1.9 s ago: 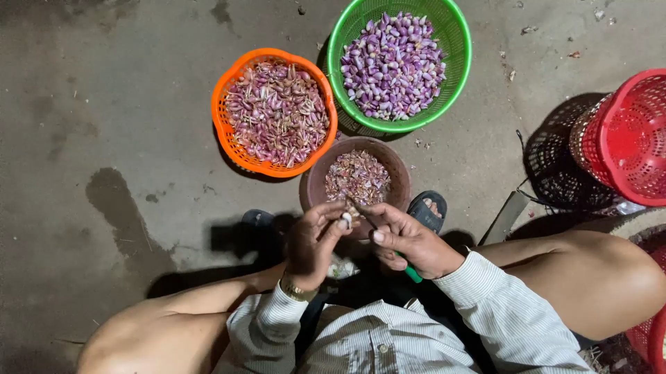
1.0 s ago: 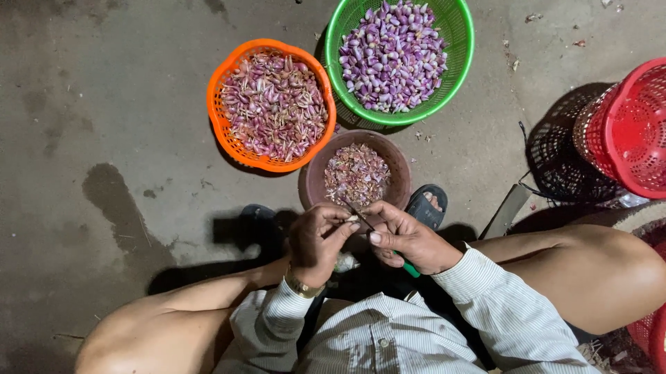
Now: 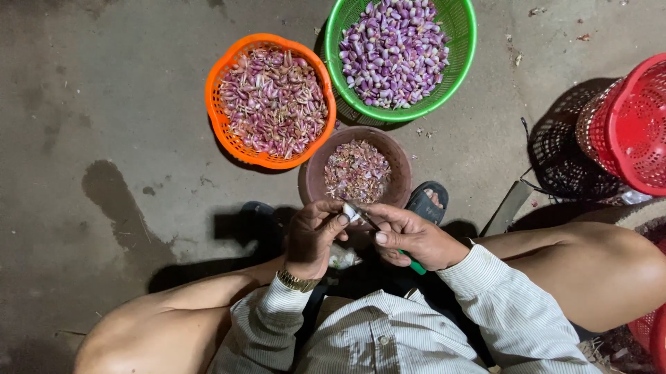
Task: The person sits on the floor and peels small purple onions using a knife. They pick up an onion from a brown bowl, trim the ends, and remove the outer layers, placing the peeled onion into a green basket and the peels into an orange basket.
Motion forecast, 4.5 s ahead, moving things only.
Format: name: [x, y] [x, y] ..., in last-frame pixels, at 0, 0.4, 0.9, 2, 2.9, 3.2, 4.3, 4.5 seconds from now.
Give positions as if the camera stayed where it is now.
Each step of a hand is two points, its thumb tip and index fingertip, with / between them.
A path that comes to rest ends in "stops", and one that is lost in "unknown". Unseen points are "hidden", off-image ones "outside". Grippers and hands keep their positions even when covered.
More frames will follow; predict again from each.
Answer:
green-handled knife: [386, 238] [382, 235] [382, 236] [402, 207] [387, 222] [380, 217] [368, 234] [370, 232]
round purple shallot: hidden hidden hidden hidden [296, 143] [335, 178] [333, 212] [335, 212]
left hand: [347, 215]/[342, 205] [348, 211]/[338, 197] [347, 216]/[336, 205] [288, 108]/[281, 99] [292, 133]/[295, 124] [340, 182]/[333, 167] [348, 223]/[333, 208] [351, 222]/[335, 209]
right hand: [378, 236]/[362, 205] [377, 232]/[365, 204] [375, 236]/[357, 204] [381, 198]/[380, 202] [373, 211]/[364, 182] [378, 209]/[362, 183] [374, 244]/[354, 210] [374, 243]/[353, 211]

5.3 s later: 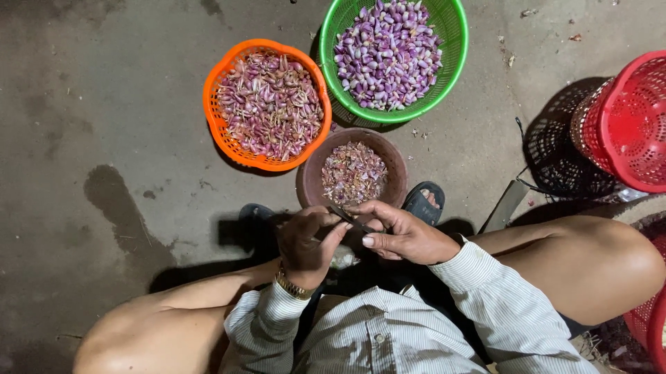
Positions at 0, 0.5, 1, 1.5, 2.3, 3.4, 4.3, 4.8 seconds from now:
left hand: [350, 222]/[336, 223] [339, 218]/[336, 197] [348, 219]/[330, 206] [347, 220]/[342, 209] [337, 214]/[329, 201] [336, 214]/[324, 205] [342, 214]/[334, 204] [341, 215]/[334, 206]
right hand: [369, 238]/[353, 214] [375, 232]/[364, 207] [369, 241]/[351, 209] [368, 225]/[356, 203] [366, 242]/[348, 208] [366, 244]/[347, 210] [368, 243]/[351, 199] [368, 229]/[351, 197]

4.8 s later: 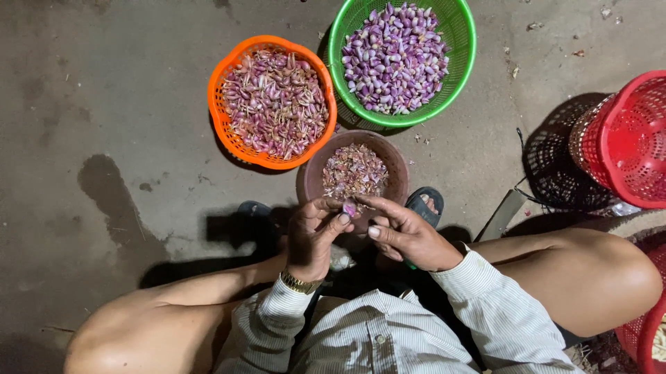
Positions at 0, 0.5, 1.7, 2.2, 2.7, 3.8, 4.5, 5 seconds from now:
green-handled knife: [382, 233] [385, 232] [392, 218] [375, 214] [379, 218] [373, 231] [388, 233] [374, 229]
small purple shallot: hidden hidden hidden hidden [339, 178] [342, 215] [340, 205] [345, 214]
left hand: [349, 214]/[341, 205] [346, 214]/[344, 202] [253, 105]/[248, 102] [269, 118]/[264, 112] [338, 182]/[333, 173] [353, 220]/[340, 215] [335, 203]/[336, 195] [354, 217]/[343, 213]
right hand: [375, 229]/[360, 196] [378, 233]/[362, 198] [383, 202]/[374, 178] [364, 218]/[364, 171] [380, 211]/[364, 187] [376, 241]/[360, 210] [384, 235]/[373, 203] [377, 239]/[363, 209]

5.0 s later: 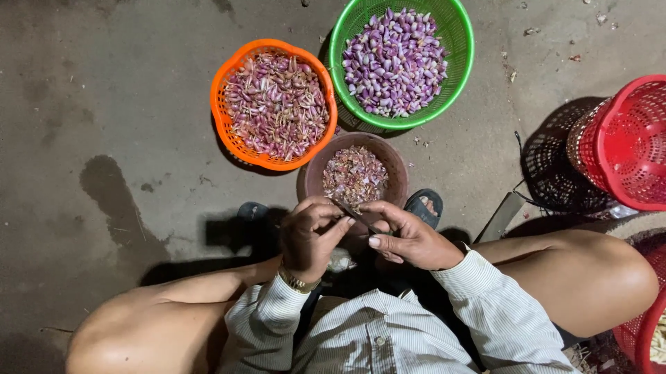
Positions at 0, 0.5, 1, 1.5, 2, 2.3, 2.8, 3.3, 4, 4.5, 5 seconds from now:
green-handled knife: [371, 230] [387, 230] [387, 232] [386, 234] [385, 230] [379, 236] [388, 215] [399, 202] [381, 220] stops
small purple shallot: [342, 214] [344, 205] [347, 208] [349, 208] [343, 207] [345, 209] [349, 196] hidden hidden hidden hidden
left hand: [352, 218]/[341, 213] [342, 210]/[340, 199] [345, 212]/[342, 201] [346, 212]/[343, 202] [342, 210]/[341, 201] [347, 213]/[340, 203] [347, 198]/[344, 192] [249, 116]/[252, 110] [255, 133]/[256, 126] [262, 130]/[261, 127] [287, 132]/[281, 132]
right hand: [374, 240]/[361, 209] [380, 231]/[370, 199] [379, 234]/[366, 202] [380, 234]/[366, 200] [381, 232]/[371, 198] [377, 243]/[363, 201] [383, 211]/[375, 181] [378, 200]/[378, 208] [366, 219]/[357, 188] [367, 212]/[360, 184] [367, 213]/[361, 184]

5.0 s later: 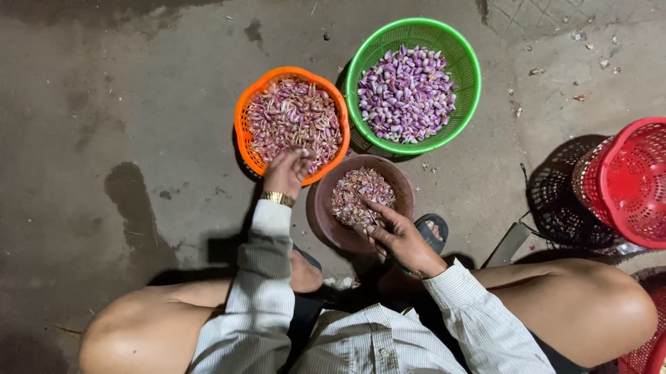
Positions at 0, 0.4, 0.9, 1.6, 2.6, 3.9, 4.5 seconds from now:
green-handled knife: [385, 233] [381, 208] [378, 216] [384, 234] [382, 259] [387, 241] [378, 255]
slender purple shallot: [309, 155] [361, 225] [361, 226] [362, 229] [355, 237] [346, 224] [348, 226]
left hand: [299, 149]/[294, 148] [360, 225]/[354, 212] [368, 232]/[362, 222] [361, 232]/[363, 220] [361, 241]/[354, 233] [348, 229]/[347, 222] [349, 231]/[343, 224]
right hand: [370, 228]/[365, 201] [367, 227]/[377, 185] [366, 238]/[374, 194] [375, 238]/[375, 207] [374, 257]/[363, 229] [383, 241]/[379, 211] [378, 262]/[364, 226]

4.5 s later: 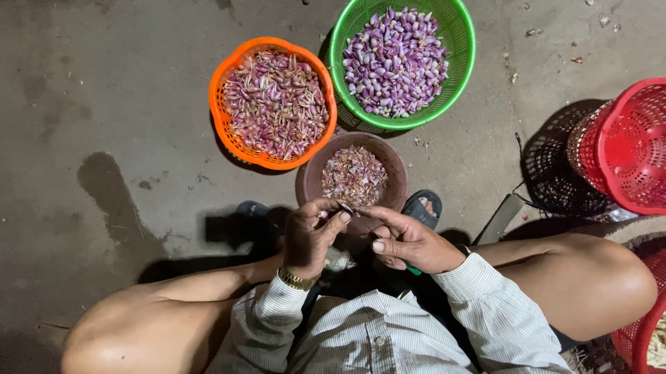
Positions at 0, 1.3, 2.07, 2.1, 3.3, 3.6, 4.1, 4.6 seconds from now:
green-handled knife: [379, 238] [383, 221] [388, 226] [390, 226] [371, 231] [379, 231] stops
small purple shallot: hidden hidden hidden hidden [342, 214] [353, 212] [350, 210] [357, 219]
left hand: [347, 214]/[340, 207] [340, 204]/[335, 200] [370, 151]/[369, 132] [364, 160]/[364, 139] [351, 219]/[342, 216] [355, 217]/[351, 206] [351, 213]/[342, 207] [358, 223]/[352, 218]
right hand: [380, 245]/[363, 209] [382, 222]/[376, 189] [380, 209]/[376, 182] [379, 210]/[375, 180] [373, 241]/[359, 205] [375, 234]/[365, 203] [378, 238]/[364, 202] [374, 236]/[365, 208]

